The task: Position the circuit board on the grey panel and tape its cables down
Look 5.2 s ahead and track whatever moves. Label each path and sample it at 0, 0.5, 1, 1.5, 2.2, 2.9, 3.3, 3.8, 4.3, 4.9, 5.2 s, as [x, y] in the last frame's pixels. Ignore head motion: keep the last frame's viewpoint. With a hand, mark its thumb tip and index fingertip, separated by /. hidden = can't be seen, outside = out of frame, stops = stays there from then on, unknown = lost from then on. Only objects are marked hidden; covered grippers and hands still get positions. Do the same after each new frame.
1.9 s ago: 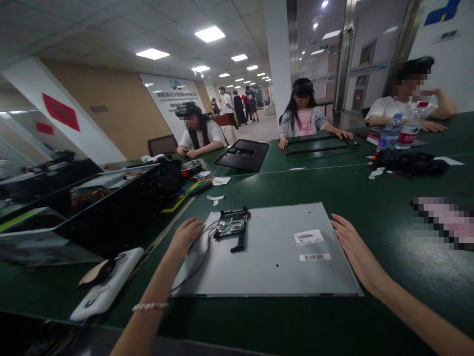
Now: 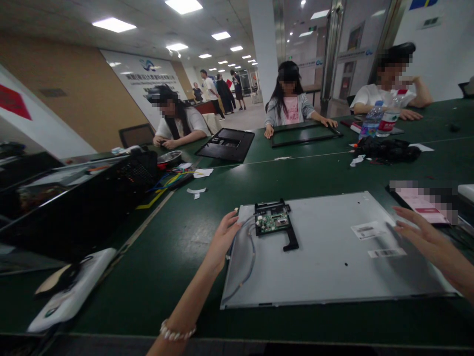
green circuit board in black bracket: [273, 220] [273, 220] [277, 220] [298, 222] [311, 230] [309, 232] [308, 231] [307, 230] [307, 229] [309, 231] [312, 231]
left hand: [241, 224]/[239, 213] [243, 224]/[240, 213] [257, 236]/[252, 216] [249, 231]/[250, 218] [246, 236]/[250, 221] [245, 236]/[249, 221] [239, 233]/[244, 219] [198, 200]/[199, 198] [197, 198]/[198, 198] [217, 191]/[219, 192] [282, 208]/[280, 211]
right hand: [395, 226]/[393, 209] [350, 230]/[346, 202] [290, 236]/[278, 195] [313, 236]/[301, 195] [328, 245]/[318, 203] [330, 250]/[319, 211] [331, 251]/[319, 213] [330, 249]/[322, 210] [330, 248]/[321, 209] [329, 247]/[321, 210] [331, 253]/[321, 211]

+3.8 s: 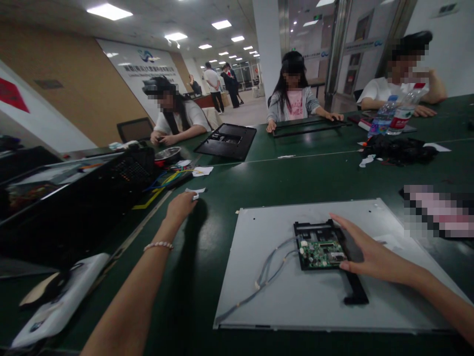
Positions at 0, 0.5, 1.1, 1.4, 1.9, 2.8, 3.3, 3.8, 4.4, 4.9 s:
short white tape strip: [196, 197] [196, 196] hidden hidden hidden [302, 222] stops
long white tape strip: [197, 191] [197, 191] [197, 191] [197, 191] [197, 191] [195, 190] [233, 209] [335, 259] [360, 283] [371, 280]
left hand: [197, 201]/[197, 199] [196, 199]/[197, 198] [217, 193]/[219, 193] [288, 214]/[285, 216] [305, 225]/[303, 230] [217, 194]/[212, 191] [226, 188]/[228, 181] [330, 268]/[337, 255] [338, 285]/[342, 282] [356, 297]/[355, 280]
right hand: [342, 263]/[334, 218] [342, 262]/[332, 218] [341, 260]/[332, 218] [343, 266]/[332, 219] [342, 265]/[332, 218] [345, 238]/[340, 209] [345, 237]/[340, 210] [360, 278]/[349, 248] [383, 286]/[368, 279] [395, 283]/[381, 274]

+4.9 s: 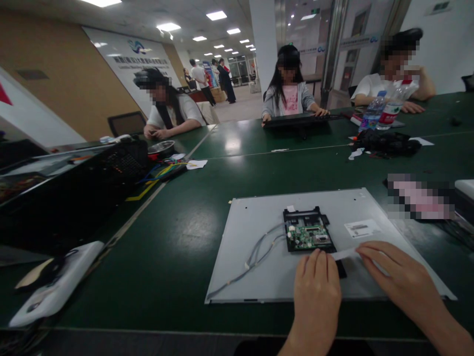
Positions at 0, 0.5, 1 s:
long white tape strip: [343, 254] [341, 261] [325, 262]
left hand: [332, 272]/[333, 259] [360, 291]/[342, 267] [353, 291]/[342, 267]
right hand: [367, 260]/[357, 254] [374, 279]/[357, 267] [358, 296]/[339, 272]

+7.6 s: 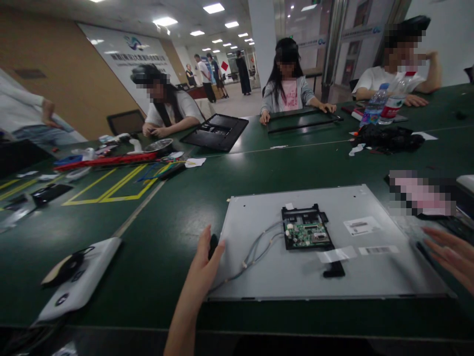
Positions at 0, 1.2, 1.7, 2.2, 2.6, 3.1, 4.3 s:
grey metal display panel: [314, 242] [314, 242] [314, 242] [304, 242] [293, 239] [280, 234] [261, 226]
left hand: [221, 240]/[210, 225] [225, 243]/[214, 225] [286, 306]/[300, 282] [287, 292]/[292, 271] [289, 282]/[279, 256] [279, 270]/[264, 249] [259, 251]/[244, 231]

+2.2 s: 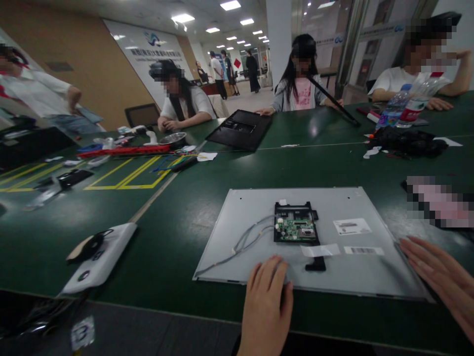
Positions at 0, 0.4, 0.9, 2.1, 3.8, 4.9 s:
grey metal display panel: [304, 238] [293, 235] [281, 229] [262, 219] stops
green circuit board in black bracket: [295, 224] [295, 224] [295, 224] [295, 224] [244, 192] [239, 197]
long white tape strip: [321, 250] [321, 250] [321, 250] [321, 250] [251, 206] [228, 178]
left hand: [283, 284]/[289, 264] [286, 275]/[278, 250] [277, 263]/[264, 242] [259, 243]/[246, 223] [231, 204]/[224, 202] [219, 171]/[217, 169]

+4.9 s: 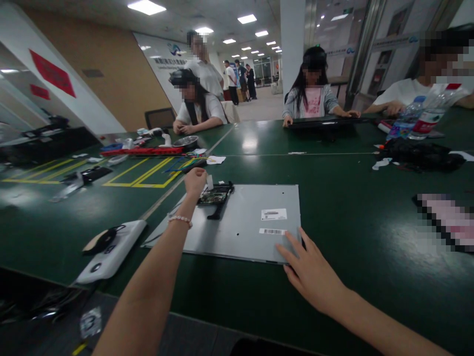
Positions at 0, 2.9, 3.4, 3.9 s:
grey metal display panel: [233, 221] [233, 221] [238, 227] [239, 238]
left hand: [206, 175]/[205, 172] [182, 200]/[184, 202] [183, 200]/[187, 202] [187, 206]/[191, 203]
right hand: [286, 268]/[277, 248] [310, 226]/[305, 210] [305, 220]/[307, 209] [315, 226]/[320, 214]

